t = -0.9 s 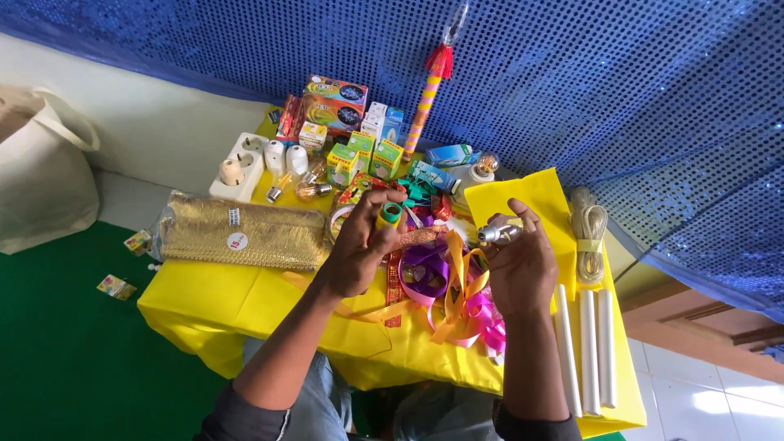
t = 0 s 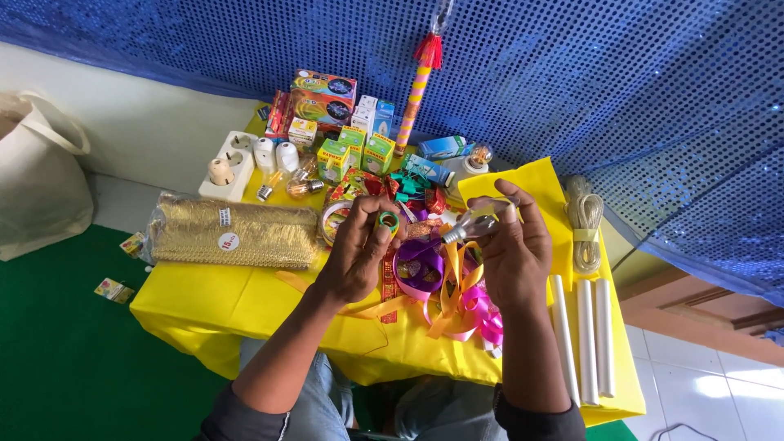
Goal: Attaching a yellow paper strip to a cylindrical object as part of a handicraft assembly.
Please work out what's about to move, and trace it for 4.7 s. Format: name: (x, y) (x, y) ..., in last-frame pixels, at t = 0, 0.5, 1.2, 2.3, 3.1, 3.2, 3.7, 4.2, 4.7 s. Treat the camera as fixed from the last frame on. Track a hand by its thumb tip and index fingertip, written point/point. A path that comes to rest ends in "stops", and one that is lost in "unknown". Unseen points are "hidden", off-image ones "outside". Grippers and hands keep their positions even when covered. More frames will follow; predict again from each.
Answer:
yellow tube with green socket: (387, 224) (382, 232) (401, 258) (413, 252) (416, 231) (417, 235) (420, 247) (425, 244) (413, 244)
clear candle light bulb: (474, 225) (467, 225) (454, 235) (440, 237) (444, 220) (438, 226) (437, 246) (446, 235) (429, 233)
left hand: (383, 232)/(399, 217) (375, 237)/(397, 222) (425, 273)/(424, 223) (428, 262)/(428, 213) (424, 243)/(434, 226) (427, 244)/(437, 229) (433, 262)/(438, 244) (437, 261)/(445, 237) (417, 245)/(431, 251)
right hand: (511, 212)/(503, 182) (499, 219)/(493, 186) (471, 248)/(478, 193) (447, 260)/(452, 209) (454, 219)/(447, 184) (449, 222)/(445, 189) (437, 246)/(436, 211) (443, 233)/(448, 199) (438, 232)/(436, 192)

